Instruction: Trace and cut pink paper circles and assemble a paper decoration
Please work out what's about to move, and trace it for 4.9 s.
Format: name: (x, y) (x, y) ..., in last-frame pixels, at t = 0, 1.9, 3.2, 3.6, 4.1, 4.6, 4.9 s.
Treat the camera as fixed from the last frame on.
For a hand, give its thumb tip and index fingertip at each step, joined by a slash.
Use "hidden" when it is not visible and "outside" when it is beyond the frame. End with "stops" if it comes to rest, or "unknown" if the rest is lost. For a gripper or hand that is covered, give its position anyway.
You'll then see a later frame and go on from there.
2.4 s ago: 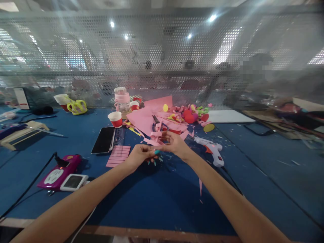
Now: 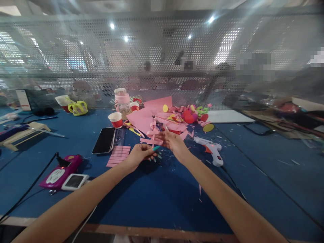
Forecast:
curly pink paper strip: (153, 132) (140, 125) (139, 124) (140, 124) (141, 124) (144, 125) (145, 126)
blue-handled scissors: (160, 126) (163, 120) (175, 142) (184, 140) (179, 143) (173, 143) (166, 126)
left hand: (157, 149)/(155, 153) (150, 141)/(149, 144) (149, 138)/(149, 141) (149, 138)/(149, 141) (147, 139)/(147, 143) (148, 140)/(148, 143) (150, 141)/(150, 145)
right hand: (163, 130)/(157, 134) (161, 115)/(161, 115) (180, 141)/(173, 151) (181, 128)/(179, 145) (171, 139)/(177, 147) (173, 144)/(176, 150) (166, 131)/(170, 132)

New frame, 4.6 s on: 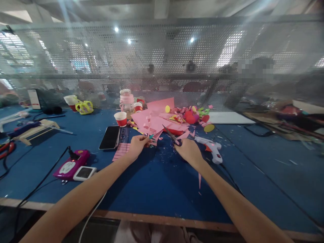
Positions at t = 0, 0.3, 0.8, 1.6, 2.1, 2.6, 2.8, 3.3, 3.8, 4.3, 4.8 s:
curly pink paper strip: (148, 124) (149, 124) (147, 124) (157, 128) (161, 131) (162, 133) (161, 133) (161, 133) (161, 133) (158, 131) (167, 129)
blue-handled scissors: (175, 140) (169, 125) (159, 124) stops
left hand: (152, 137)/(152, 141) (154, 138)/(153, 142) (153, 137)/(153, 141) (157, 141)/(156, 146) (161, 147)/(159, 148) (161, 147)/(159, 148) (161, 147)/(159, 148) (162, 147)/(159, 150) (162, 148)/(159, 151) (160, 144)/(158, 148) (158, 144)/(154, 152)
right hand: (175, 142)/(178, 147) (168, 130)/(173, 131) (161, 116)/(163, 120) (159, 134)/(163, 140) (155, 142)/(159, 142) (155, 143)/(159, 143) (156, 142)/(158, 143) (157, 137)/(155, 136) (162, 132)/(159, 135) (157, 138)/(156, 139) (163, 128)/(164, 134)

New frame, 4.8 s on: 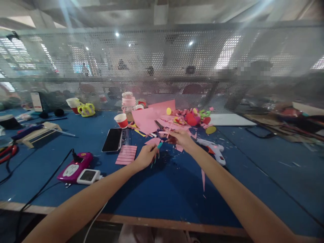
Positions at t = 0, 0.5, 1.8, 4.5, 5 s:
curly pink paper strip: (170, 132) (166, 123) hidden hidden hidden
large pink paper sheet: (147, 119) (147, 119) (157, 111) (166, 136) (172, 158)
left hand: (161, 147)/(157, 154) (162, 152)/(160, 157) (162, 154)/(163, 156) (152, 137)/(147, 127) (156, 144)/(156, 138)
right hand: (165, 131)/(167, 136) (161, 124)/(165, 126) (165, 118)/(164, 122) (179, 138)/(172, 141) unknown

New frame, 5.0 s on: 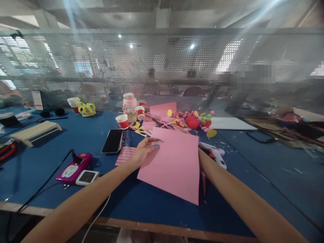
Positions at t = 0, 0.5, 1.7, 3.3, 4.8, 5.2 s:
large pink paper sheet: (173, 162) (167, 169) (178, 183) stops
red paper cup: (123, 122) (123, 122) (182, 141) (154, 140) (148, 136) (157, 146)
white marker with black cap: (149, 134) (149, 134) (149, 134) hidden (161, 110) (184, 125)
left hand: (156, 147)/(156, 140) (154, 153)/(159, 151) (168, 164)/(166, 155) (158, 149)/(150, 136) (154, 143)/(144, 135) (162, 155)/(154, 139)

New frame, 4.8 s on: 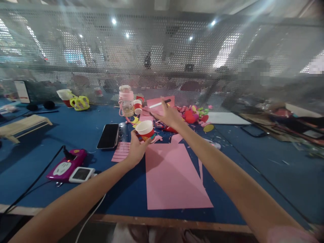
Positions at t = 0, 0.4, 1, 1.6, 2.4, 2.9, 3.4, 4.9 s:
red paper cup: (145, 130) (155, 140) (158, 141) (158, 141) (156, 142) (149, 136) (155, 142) (154, 144)
white marker with black cap: (160, 103) (183, 119) (183, 148) (227, 140) (178, 139) (186, 143) hidden (200, 148)
left hand: (152, 138)/(142, 130) (160, 150)/(152, 134) (158, 156)/(159, 149) (141, 135)/(144, 141) (157, 144)/(157, 131) (148, 131)/(144, 122) (157, 153)/(155, 135) (156, 145)/(155, 132)
right hand: (153, 113)/(161, 99) (176, 119)/(177, 121) (181, 142)/(178, 157) (217, 128)/(208, 142) (172, 134)/(174, 139) (180, 134)/(177, 138) unknown

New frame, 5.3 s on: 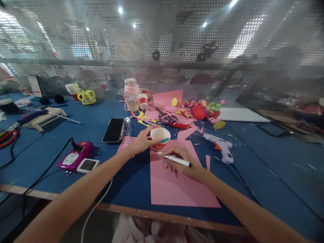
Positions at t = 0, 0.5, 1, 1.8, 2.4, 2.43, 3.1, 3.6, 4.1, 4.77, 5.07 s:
white marker with black cap: (176, 160) (169, 160) (165, 159) (177, 150) (177, 144) (177, 144) (179, 137) (178, 134) (172, 127) (163, 122) (159, 122)
right hand: (165, 159)/(164, 158) (161, 158)/(159, 159) (158, 157)/(156, 156) (166, 152)/(173, 153) (170, 146)/(172, 146) (170, 146)/(172, 146) (169, 140)/(172, 145) (168, 136)/(172, 141) (164, 132)/(167, 134) (159, 132)/(157, 130) (157, 132)/(156, 129)

